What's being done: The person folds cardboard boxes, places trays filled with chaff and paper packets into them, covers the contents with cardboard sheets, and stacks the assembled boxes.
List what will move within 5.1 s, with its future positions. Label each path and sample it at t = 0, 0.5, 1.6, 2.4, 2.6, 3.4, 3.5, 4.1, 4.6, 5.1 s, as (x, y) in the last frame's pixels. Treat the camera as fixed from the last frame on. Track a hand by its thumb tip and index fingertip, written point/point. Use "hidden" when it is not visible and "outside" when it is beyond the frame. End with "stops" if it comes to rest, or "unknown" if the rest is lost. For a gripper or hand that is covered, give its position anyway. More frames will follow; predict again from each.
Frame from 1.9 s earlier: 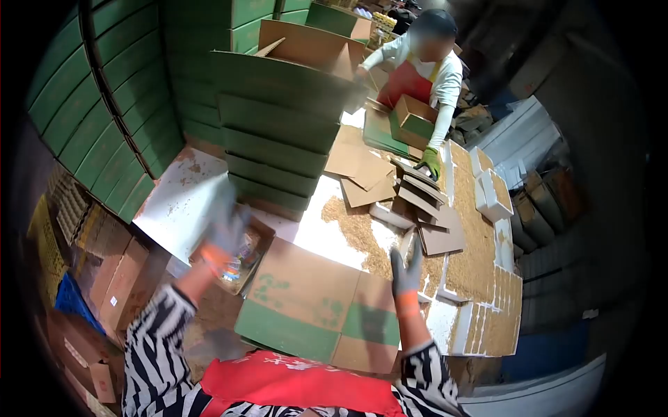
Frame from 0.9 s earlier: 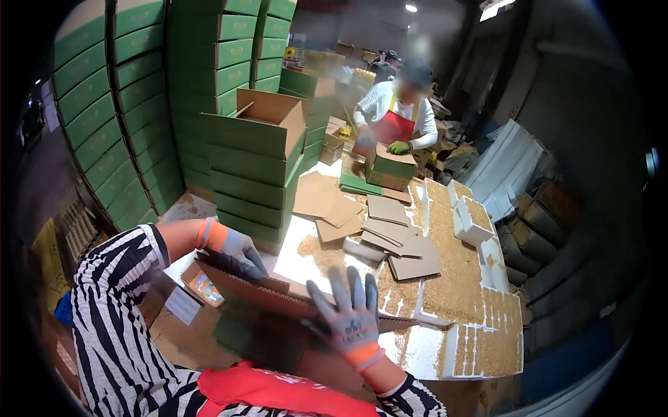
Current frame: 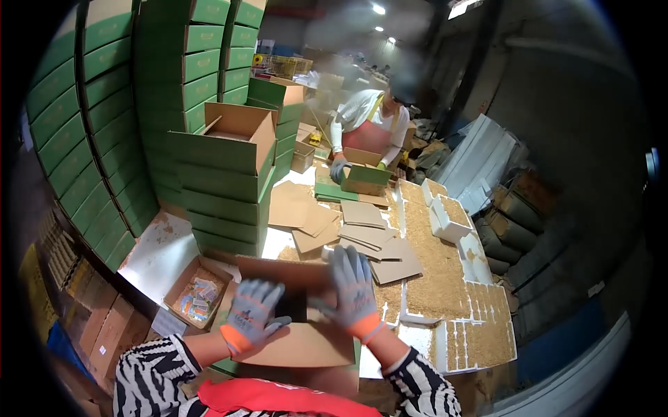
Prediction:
green and brown cardboard box: (292, 316) (307, 326) (262, 326) (248, 342) (248, 370) (289, 338) stops
white foam tray of chaff: (457, 345) (457, 345) (463, 343) (319, 330) (300, 330) (289, 341) (288, 341) (291, 346) stops
colorful paper packet: hidden hidden hidden hidden hidden hidden hidden hidden (195, 270) (269, 320)
brown cardboard sheet: (397, 262) (397, 262) (397, 262) (397, 262) (397, 262) (397, 262) (397, 262) (396, 259) (387, 263) (348, 268)
left hand: (286, 325)/(275, 292) (260, 304)/(250, 285) (252, 292)/(253, 289) (245, 285)/(256, 284) (243, 290)/(247, 287) (206, 289)/(195, 286) (208, 294)/(192, 288) (198, 291)/(191, 291) (185, 272)/(187, 273) (250, 325)/(250, 300)
right hand: (316, 305)/(329, 264) (363, 309)/(352, 312) (465, 357)/(470, 364) (368, 344)/(370, 315) (338, 342)/(346, 310) (336, 335)/(338, 331) (331, 337)/(331, 333) (374, 277)/(388, 263) (394, 280)/(391, 275) (388, 294)/(405, 273)

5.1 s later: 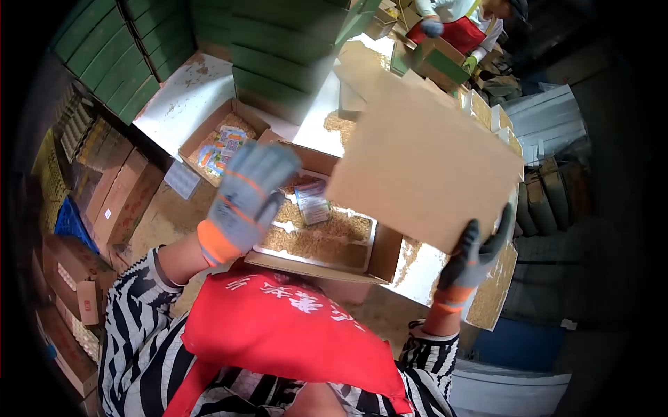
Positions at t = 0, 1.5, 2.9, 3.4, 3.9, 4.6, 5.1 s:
green and brown cardboard box: (315, 224) (487, 62) outside stops
green and brown cardboard box: (231, 203) (231, 203) (231, 203) (338, 212) (357, 228) (337, 237) (348, 231)
left hand: (282, 203)/(292, 168) outside outside (257, 141)/(244, 118) (294, 191)/(295, 177) (302, 195)/(288, 180) (324, 210)/(321, 170)
right hand: (472, 222)/(496, 204) (497, 121)/(474, 100) (372, 67)/(376, 64) (418, 240)/(424, 236) (417, 245)/(469, 210) (385, 347)/(396, 336) (398, 251)/(434, 214)

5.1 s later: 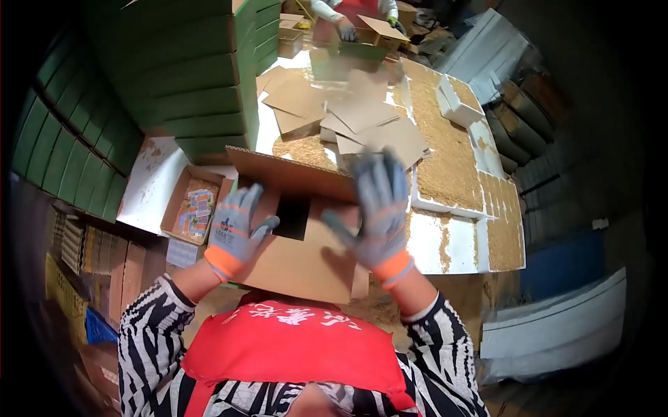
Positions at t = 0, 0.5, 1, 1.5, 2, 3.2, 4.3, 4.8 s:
green and brown cardboard box: (297, 229) (304, 229) (281, 223) (262, 235) (263, 234) (259, 216) (291, 213) (283, 218)
white foam tray of chaff: (387, 192) (387, 192) (387, 192) (383, 183) (401, 204) (354, 198) (290, 216) (279, 223)
left hand: (267, 220)/(251, 188) (235, 205)/(217, 167) (223, 192)/(222, 177) (209, 215)/(213, 198) (207, 204)/(212, 195) (230, 182)/(240, 180) (230, 187)/(234, 184) (233, 191)/(232, 180)
right hand: (333, 225)/(341, 177) (381, 226)/(379, 200) (349, 272)/(344, 240) (399, 196)/(397, 201) (433, 218)/(432, 221) (419, 225)/(416, 209) (339, 212)/(344, 196) (311, 223)/(297, 194)

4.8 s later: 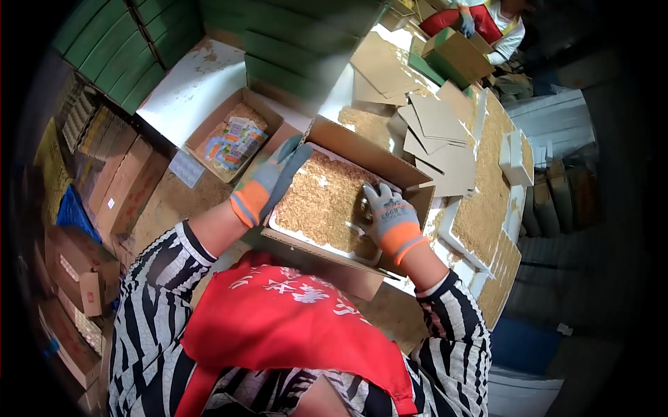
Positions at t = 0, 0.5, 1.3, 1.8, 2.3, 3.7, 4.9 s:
green and brown cardboard box: (342, 206) (345, 210) (345, 210) (345, 210) (345, 210) (345, 210) (387, 200)
colorful paper packet: hidden hidden hidden hidden (219, 132) (356, 195) hidden
brown cardboard sheet: (451, 172) (451, 172) (451, 182) (512, 212) (474, 174) (449, 162) (371, 204)
left hand: (307, 158)/(305, 140) (224, 128)/(225, 121) (225, 128)/(214, 124) (226, 117)/(232, 112) (216, 135)/(212, 132) (313, 204)/(335, 182) (350, 179)/(333, 147)
right hand: (364, 222)/(364, 186) (419, 221)/(423, 193) (457, 193)/(456, 191) (510, 239)/(511, 238) (473, 226)/(477, 215) (448, 225)/(456, 211) (424, 226)/(420, 208)

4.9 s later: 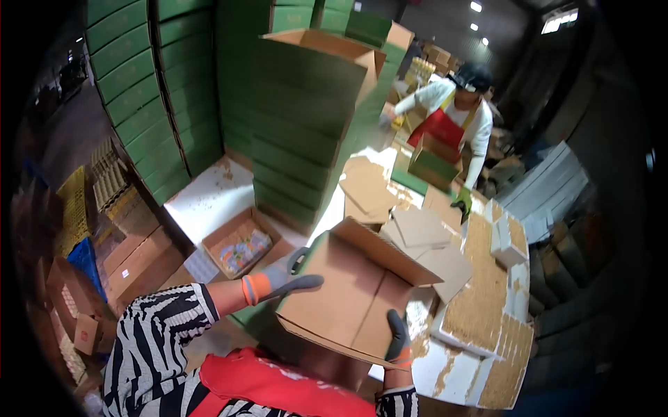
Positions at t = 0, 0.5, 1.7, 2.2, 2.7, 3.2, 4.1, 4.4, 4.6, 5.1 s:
green and brown cardboard box: (353, 292) (444, 83) hidden hidden hidden hidden hidden hidden hidden hidden
green and brown cardboard box: (287, 339) (287, 339) (330, 299) (360, 347) (349, 352) (325, 331) (349, 301) (326, 310) (309, 306) (290, 303)
white foam tray of chaff: hidden hidden (462, 319) (462, 319) (462, 319) (462, 319) (462, 319) (462, 319) (462, 319) (445, 345)
left hand: (318, 274)/(310, 253) (240, 45)/(265, 53) (269, 254)/(260, 239) (283, 275)/(291, 269) (288, 272)/(285, 265) (313, 291)/(308, 300) (250, 236)/(281, 238) (271, 252)/(285, 247) (269, 265)/(281, 253) (256, 260)/(267, 252)
right hand: (391, 313)/(390, 300) (466, 109)/(456, 102) (400, 326)/(404, 325) (380, 324)/(423, 297) (336, 375)/(340, 363) (338, 357)/(346, 330) (394, 339)/(401, 325) (342, 374)/(343, 362) (439, 337)/(448, 329) (424, 372)/(434, 368)

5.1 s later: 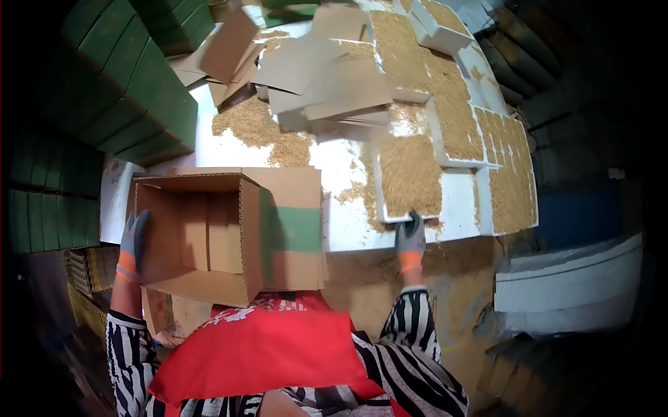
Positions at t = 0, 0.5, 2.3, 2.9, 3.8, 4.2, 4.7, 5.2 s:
green and brown cardboard box: (198, 238) (204, 210) (208, 229) (203, 233) stops
white foam tray of chaff: (408, 177) (403, 226) (214, 234) stops
colorful paper packet: hidden hidden hidden hidden (153, 210) (112, 199) (175, 239) (175, 239)
brown cardboard sheet: (344, 92) (344, 92) (344, 92) (331, 108) (391, 85) (385, 88) (364, 65) (369, 65)
left hand: (142, 228)/(146, 212) (142, 212)/(146, 203) (94, 303)/(93, 300) (163, 326)/(158, 329) (155, 212)/(150, 214) (109, 208)/(112, 204) (156, 263)/(135, 233) (123, 237)/(99, 215)
right hand: (401, 224)/(412, 213) (421, 258)/(430, 247) (225, 242)/(216, 213) (305, 120)/(306, 82) (378, 101)/(382, 94) (381, 101)/(391, 101) (365, 92)/(381, 77) (384, 81)/(389, 77)

